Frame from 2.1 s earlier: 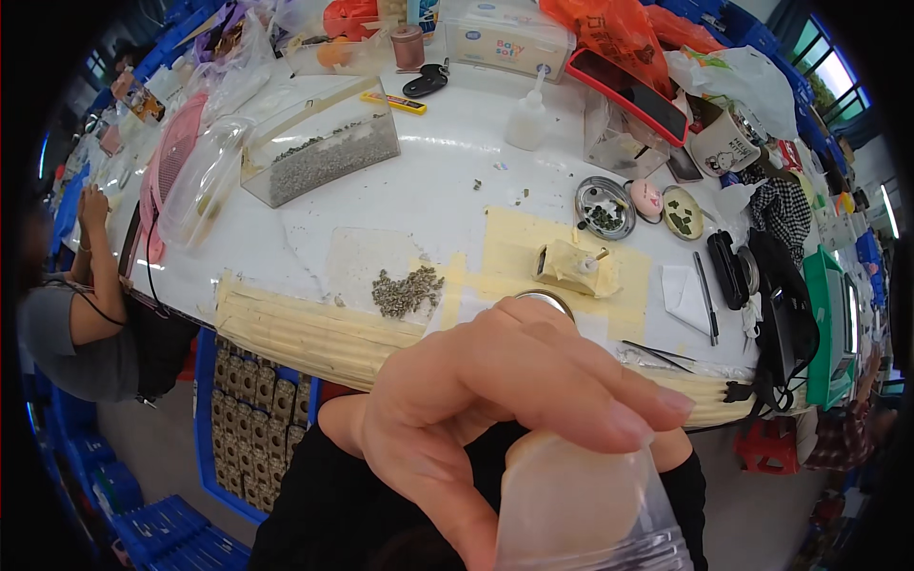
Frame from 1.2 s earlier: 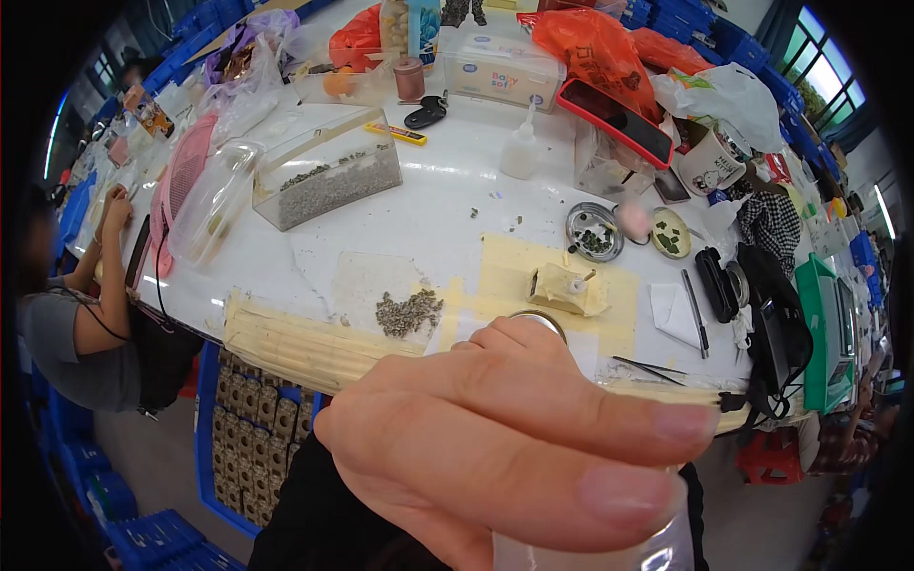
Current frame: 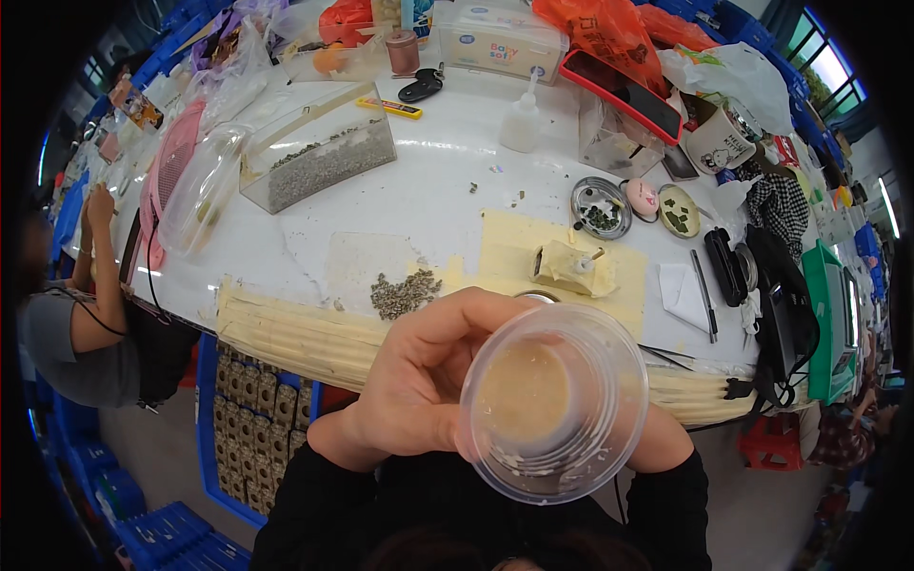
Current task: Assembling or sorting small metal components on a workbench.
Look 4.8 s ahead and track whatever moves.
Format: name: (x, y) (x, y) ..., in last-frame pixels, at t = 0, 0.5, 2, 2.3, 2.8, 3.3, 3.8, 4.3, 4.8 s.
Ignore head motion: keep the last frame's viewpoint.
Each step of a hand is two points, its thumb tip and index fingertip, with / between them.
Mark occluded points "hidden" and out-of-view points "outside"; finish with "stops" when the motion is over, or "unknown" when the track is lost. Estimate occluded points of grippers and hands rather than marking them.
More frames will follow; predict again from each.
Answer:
clear plastic cup: (548, 400) (597, 499) outside outside outside (603, 466) (580, 425) (593, 491) (603, 499)
left hand: (492, 476)/(537, 337) (549, 476)/(518, 380) outside (345, 550)/outside outside/(522, 479) (474, 523)/(563, 316) (498, 466)/(548, 324) (513, 523)/(590, 384) (518, 508)/(588, 391)
right hand: (476, 371)/(471, 337) (475, 362)/(476, 349) (481, 355)/(477, 342) (480, 356)/(476, 345) (477, 354)/(472, 344) (476, 364)/(476, 346) (477, 367)/(475, 345) (476, 361)/(477, 349) (474, 357)/(483, 352)

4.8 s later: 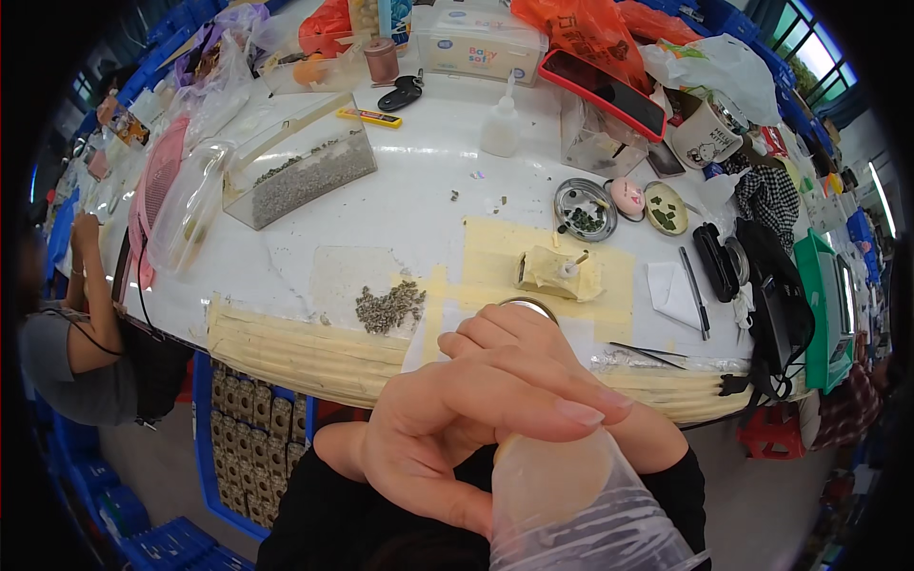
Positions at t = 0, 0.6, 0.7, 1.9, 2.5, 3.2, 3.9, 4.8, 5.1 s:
clear plastic cup: (586, 514) (597, 542) (612, 569) outside hidden outside hidden outside (220, 505)
left hand: (502, 521)/(566, 407) (463, 520)/(525, 430) (408, 527)/(454, 463) outside outside outside/(611, 324) unknown
right hand: (462, 365)/(470, 361) (466, 360)/(468, 353) (468, 361)/(467, 353) (471, 357)/(466, 350) (467, 366)/(464, 355) (460, 362)/(452, 343) (466, 364)/(465, 343) (470, 346)/(451, 333) (468, 337)/(454, 330)

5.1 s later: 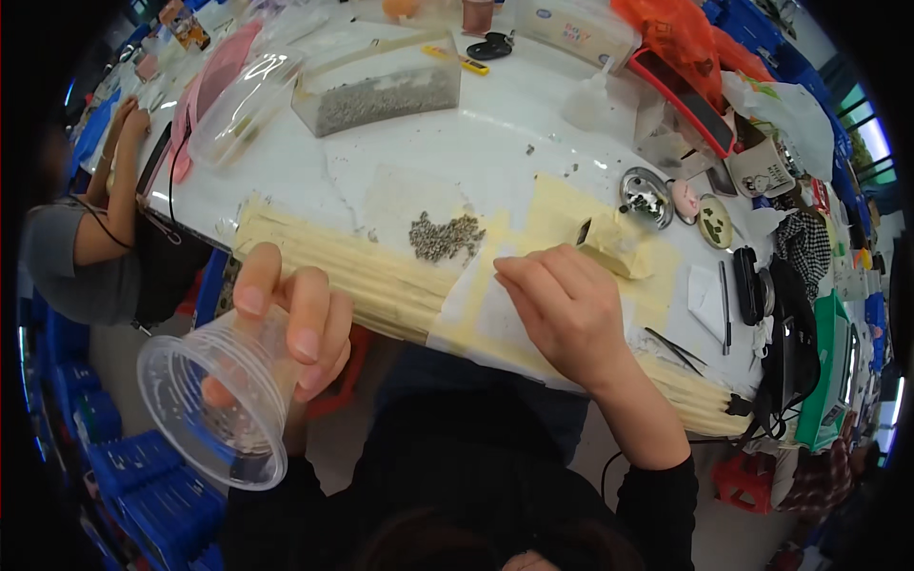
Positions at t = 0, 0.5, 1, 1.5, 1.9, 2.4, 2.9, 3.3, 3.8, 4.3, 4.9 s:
clear plastic cup: (224, 393) (366, 336) hidden hidden hidden hidden hidden hidden hidden hidden hidden
small metal component: hidden hidden (491, 258) (491, 258) (491, 258) (492, 257) (494, 243) (527, 269) (575, 271) (587, 271) (591, 270)
left hand: (221, 397)/(254, 276) (357, 352)/(365, 329) (381, 282)/(361, 271) (387, 255)/(371, 241) (382, 260)/(366, 246) (389, 261)/(375, 242) (418, 396)/(433, 380) (504, 270)/(518, 260) (547, 268)/(568, 260) (568, 281)/(583, 254) (576, 288)/(588, 255)
right hand: (521, 281)/(512, 268) (501, 255)/(493, 241) (523, 264)/(525, 258) (523, 269)/(525, 264) (544, 261)/(549, 253) (514, 270)/(514, 264) (510, 249)/(517, 247) (542, 276)/(542, 266) (586, 280)/(592, 262) (592, 278)/(598, 265) (596, 281)/(584, 281)

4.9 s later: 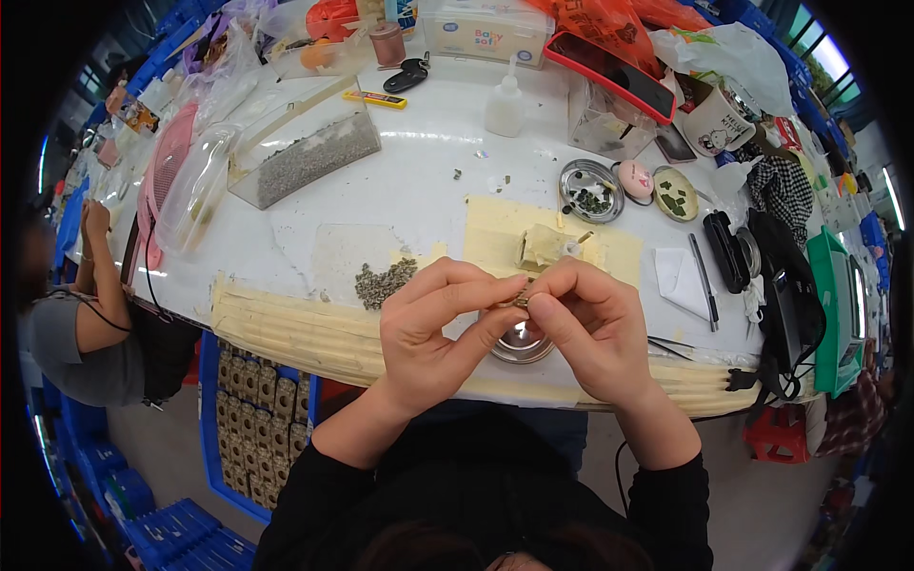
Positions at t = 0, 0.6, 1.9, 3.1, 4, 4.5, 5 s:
small metal component: (524, 297) (523, 303) (549, 285) (533, 286) (529, 283) (528, 288) (537, 293)
left hand: (518, 316)/(519, 280) (509, 315)/(513, 289) (526, 291)/(535, 275) (522, 295)/(524, 275) (514, 293)/(517, 273) (514, 296)/(517, 280) (517, 303)/(522, 287)
right hand: (533, 305)/(523, 307) (530, 307)/(527, 308) (599, 248)/(607, 233) unknown

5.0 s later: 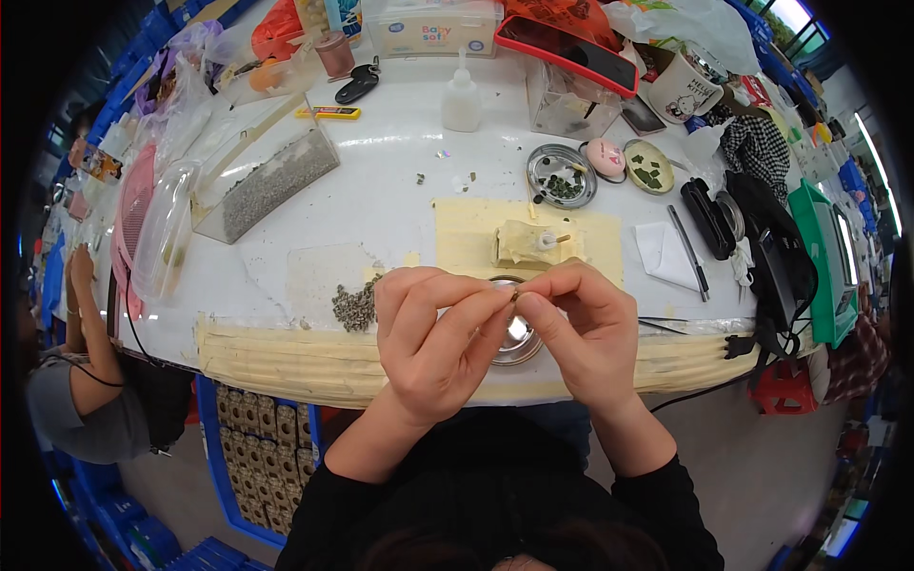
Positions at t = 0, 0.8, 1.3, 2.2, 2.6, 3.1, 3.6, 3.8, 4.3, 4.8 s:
right hand: (521, 307)/(520, 285) (535, 332)/(525, 292) (531, 318)/(516, 286) (523, 320)/(526, 290) (519, 325)/(514, 285) (526, 320)/(532, 293) (518, 313)/(518, 286) (517, 312)/(519, 285) (527, 305)/(529, 304) (527, 304)/(529, 302)

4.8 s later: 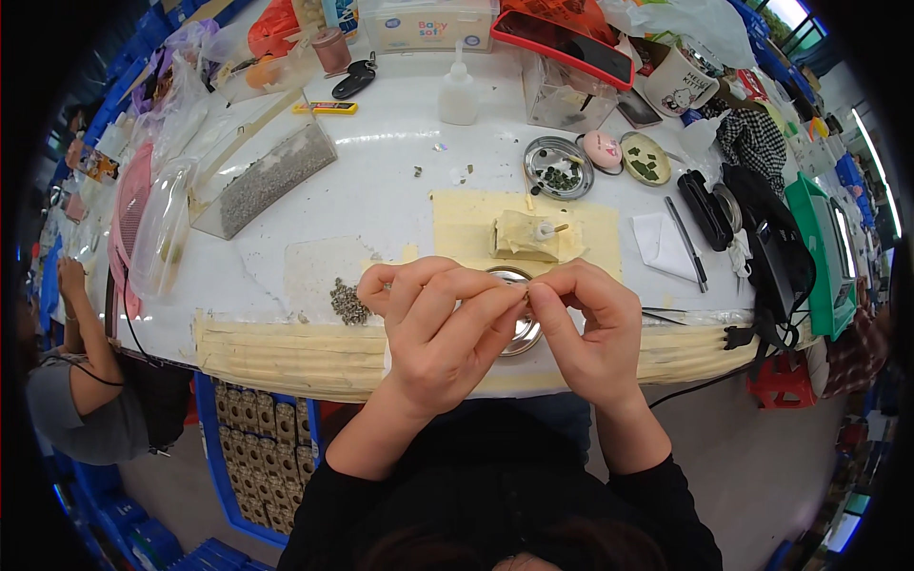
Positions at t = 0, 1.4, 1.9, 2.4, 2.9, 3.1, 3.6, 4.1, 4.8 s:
small metal component: (527, 291) (518, 295) (509, 288) (520, 300) (509, 285) (522, 300) (525, 301) (511, 287) (519, 298)
right hand: (526, 293)/(528, 291) (533, 306)/(511, 290) (529, 321)/(516, 280) (527, 312)/(512, 288) (516, 313)/(518, 278) (532, 306)/(512, 287) (531, 304)/(529, 299) (517, 308)/(522, 280) (519, 315)/(518, 290)

